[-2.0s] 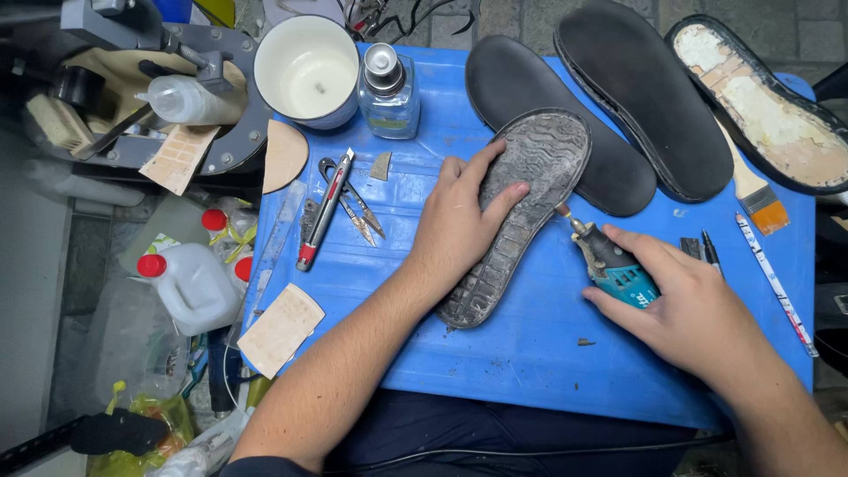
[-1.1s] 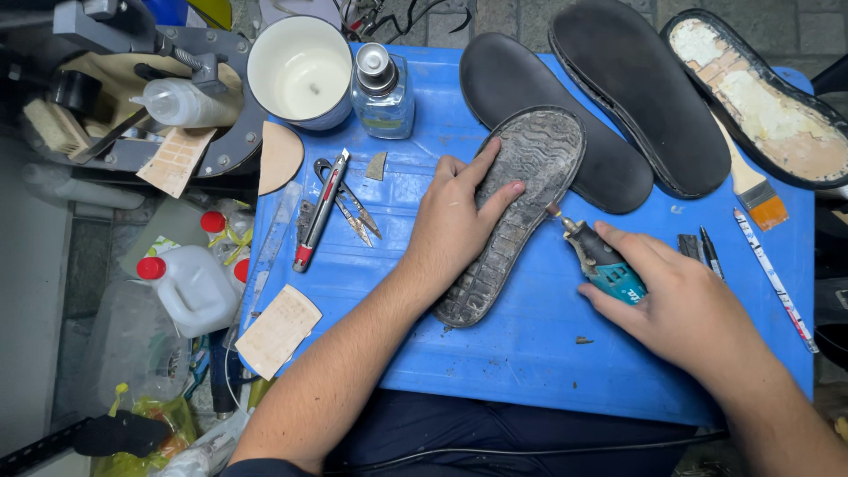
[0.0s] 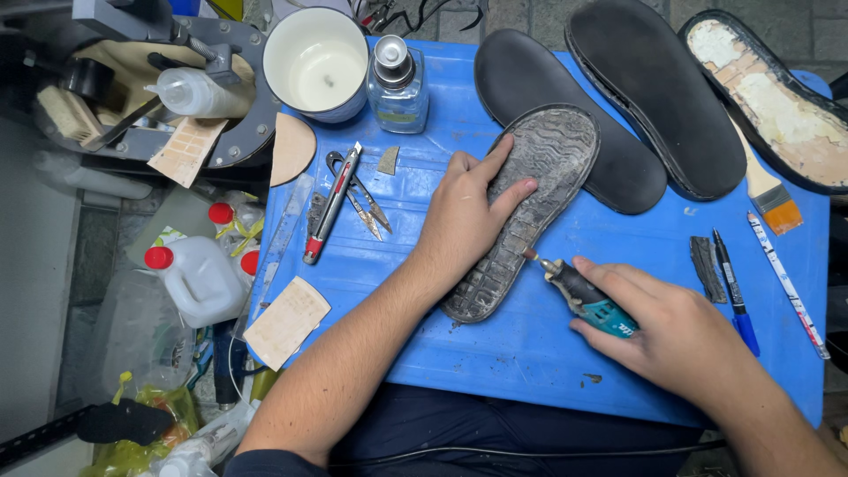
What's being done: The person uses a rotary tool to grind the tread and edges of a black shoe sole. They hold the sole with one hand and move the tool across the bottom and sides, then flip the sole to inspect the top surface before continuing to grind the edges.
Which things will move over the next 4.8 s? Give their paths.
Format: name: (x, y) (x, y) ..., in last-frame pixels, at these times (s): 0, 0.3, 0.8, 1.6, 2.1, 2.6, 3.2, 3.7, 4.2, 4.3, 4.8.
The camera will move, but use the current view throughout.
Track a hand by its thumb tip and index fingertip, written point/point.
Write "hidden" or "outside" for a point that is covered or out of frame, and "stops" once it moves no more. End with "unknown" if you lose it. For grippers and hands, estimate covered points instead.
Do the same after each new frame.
black treaded shoe sole: (523, 209) (521, 211) (526, 194) (526, 195) (525, 195) (526, 191) (514, 192) (510, 192) (509, 193) (499, 193) (527, 308)
teal and black rotary tool: (604, 311) (626, 305) (631, 299) (604, 310) (578, 345) (579, 343) (631, 341) (624, 340) (621, 354) (646, 340) (717, 318)
left hand: (535, 188)/(510, 137) (525, 206)/(507, 139) (515, 222)/(522, 145) (514, 218)/(528, 168) (512, 218)/(528, 167) (512, 214)/(526, 163) (517, 210)/(510, 159) (522, 211)/(504, 153) (519, 211)/(502, 155) (514, 223)/(488, 158) (554, 405)/(549, 307)
right hand: (569, 332)/(568, 262) (591, 329)/(598, 256) (599, 320)/(599, 243) (574, 330)/(565, 255) (554, 366)/(535, 291) (552, 360)/(546, 288) (595, 361)/(593, 281) (588, 360)/(584, 282) (588, 381)/(574, 302) (618, 368)/(614, 289) (682, 339)/(706, 262)

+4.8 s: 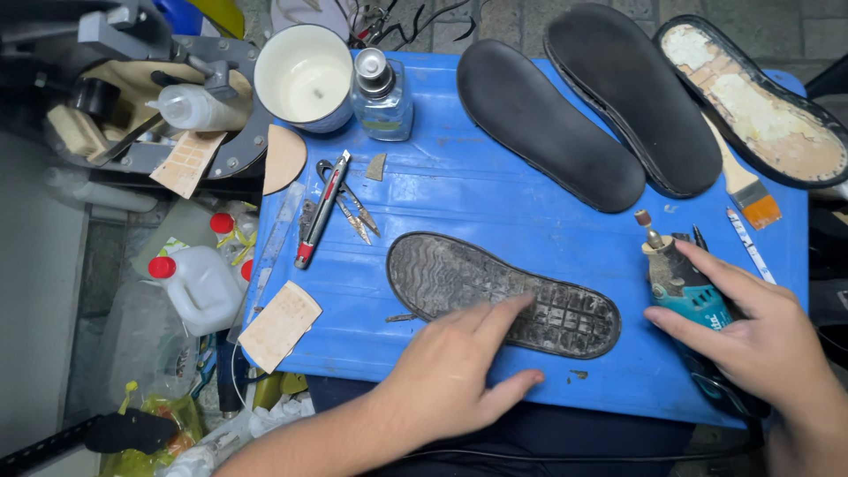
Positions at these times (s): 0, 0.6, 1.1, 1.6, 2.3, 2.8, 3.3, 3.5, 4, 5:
black treaded shoe sole: (501, 297) (444, 255) (438, 251) (441, 250) (443, 251) (444, 252) (453, 245) (469, 251) stops
teal and black rotary tool: (689, 302) (673, 301) (649, 306) (650, 318) (657, 314) (658, 313) (668, 302) (653, 293) (635, 271) (583, 316)
left hand: (527, 390)/(523, 295) (521, 283)/(507, 236) (512, 282)/(503, 246) (512, 281)/(507, 246) (513, 280)/(507, 247) (514, 281)/(508, 248) (516, 214)/(486, 192) (502, 197)/(479, 190) (519, 209)/(505, 183) (514, 201)/(501, 181)
right hand: (657, 324)/(678, 247) (637, 333)/(615, 254) (617, 335)/(593, 266) (620, 346)/(591, 281) (624, 347)/(592, 275) (624, 346)/(594, 274) (631, 328)/(632, 252) (618, 317)/(621, 237) (602, 292)/(606, 216) (554, 335)/(544, 258)

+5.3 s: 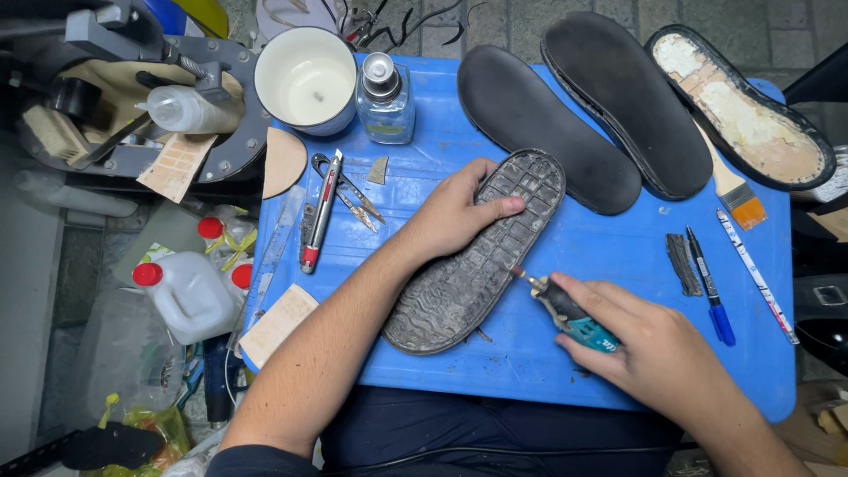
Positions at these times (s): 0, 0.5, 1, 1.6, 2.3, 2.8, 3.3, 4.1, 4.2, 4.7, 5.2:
black treaded shoe sole: (477, 252) (477, 248) (478, 249) (475, 250) (476, 250) (476, 250) (476, 251) (475, 250) (477, 247) (486, 223) (486, 221)
teal and black rotary tool: (588, 327) (578, 340) (588, 330) (585, 333) (598, 326) (596, 328) (590, 337) (573, 355) (580, 344) (605, 312) (595, 313)
left hand: (522, 204)/(507, 187) (521, 195)/(505, 182) (520, 198)/(504, 181) (521, 199)/(505, 183) (521, 200)/(501, 183) (521, 199)/(500, 184) (521, 200)/(501, 183) (520, 198)/(501, 179) (520, 195)/(501, 174) (527, 196)/(479, 108) (526, 194)/(487, 98)
right hand: (559, 345)/(549, 270) (554, 355)/(543, 286) (556, 347)/(549, 274) (553, 351)/(544, 276) (563, 344)/(558, 269) (564, 349)/(555, 276) (556, 355)/(544, 281) (546, 373)/(530, 303) (550, 363)/(538, 289) (574, 333)/(564, 260) (564, 332)/(551, 262)

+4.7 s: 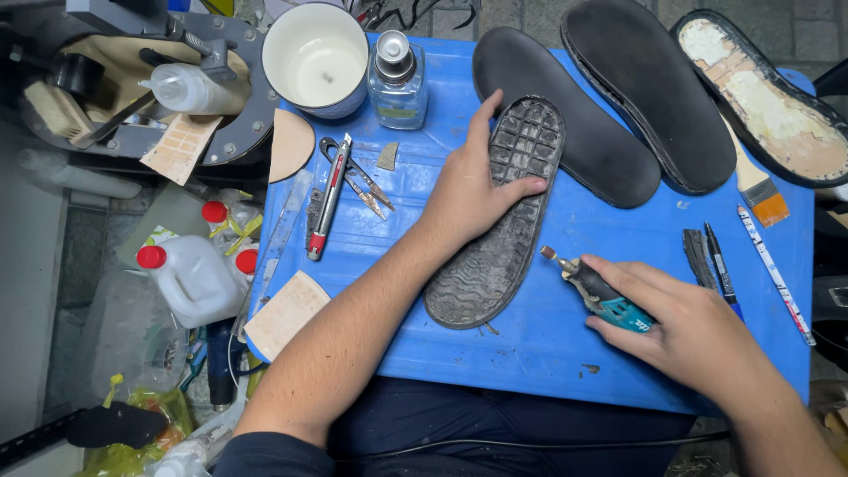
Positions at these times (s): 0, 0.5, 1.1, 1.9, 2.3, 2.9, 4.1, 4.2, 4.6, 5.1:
teal and black rotary tool: (620, 307) (610, 309) (606, 314) (604, 316) (605, 318) (601, 323) (602, 327) (606, 321) (609, 306) (604, 310)
right hand: (587, 328)/(580, 254) (577, 327)/(566, 256) (576, 334)/(558, 265) (574, 334)/(556, 268) (575, 335)/(557, 270) (574, 341)/(552, 275) (573, 345)/(555, 277) (574, 339)/(560, 268) (584, 323)/(570, 257) (574, 328)/(561, 255)

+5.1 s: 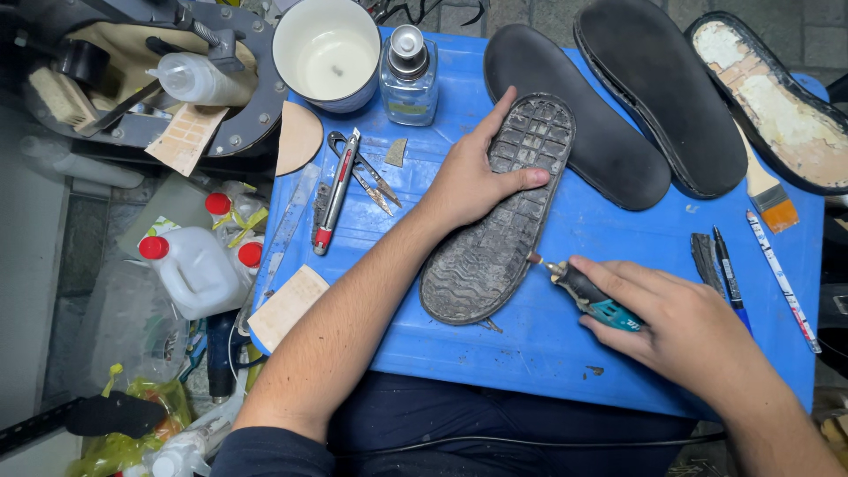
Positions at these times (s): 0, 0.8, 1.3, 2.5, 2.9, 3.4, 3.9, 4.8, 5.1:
black treaded shoe sole: (502, 211) (502, 212) (503, 206) (501, 191) (518, 203) (515, 203) (514, 225) (506, 227) (507, 228)
teal and black rotary tool: (611, 310) (613, 312) (598, 328) (596, 349) (662, 311) (634, 292) (630, 299) (607, 321) (607, 318)
left hand: (547, 182)/(513, 85) (547, 183)/(515, 87) (545, 170)/(501, 82) (517, 140)/(450, 80) (503, 202)/(499, 159) (517, 286)/(523, 255) (518, 294)/(516, 280) (526, 216)/(489, 147) (528, 213)/(495, 155)
right hand: (579, 327)/(569, 254) (578, 329)/(568, 258) (569, 343)/(555, 272) (574, 361)/(557, 292) (645, 296)/(622, 241) (641, 266)/(600, 217) (625, 271)/(591, 224) (595, 344)/(555, 280) (589, 342)/(551, 277)

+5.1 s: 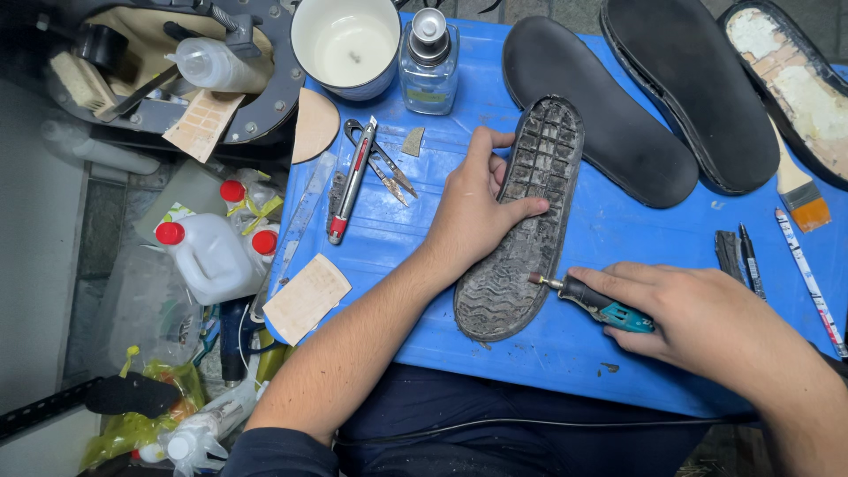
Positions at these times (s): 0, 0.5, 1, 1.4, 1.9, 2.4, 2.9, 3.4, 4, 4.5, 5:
black treaded shoe sole: (523, 220) (524, 219) (523, 221) (526, 220) (526, 219) (534, 225) (525, 232) (524, 228) (477, 200) (481, 186) (478, 186)
teal and black rotary tool: (624, 314) (618, 312) (621, 315) (616, 314) (679, 297) (659, 290) (676, 272) (683, 279) (727, 303) (685, 297) (679, 301)
left hand: (545, 205)/(513, 146) (544, 204)/(514, 147) (543, 205)/(514, 146) (546, 206)/(519, 146) (517, 256)/(519, 229) (535, 280)/(525, 258) (662, 375)/(624, 286) (589, 250)/(501, 156) (484, 266)/(581, 203) (496, 258)/(582, 211) (494, 256)/(579, 211)
right hand: (604, 338)/(567, 271) (603, 336)/(559, 267) (608, 342)/(566, 271) (600, 336)/(558, 268) (652, 288)/(637, 228) (675, 264)/(628, 208) (734, 232)/(697, 198) (723, 250)/(694, 203) (684, 331)/(674, 252) (657, 320)/(629, 248) (645, 325)/(622, 250)

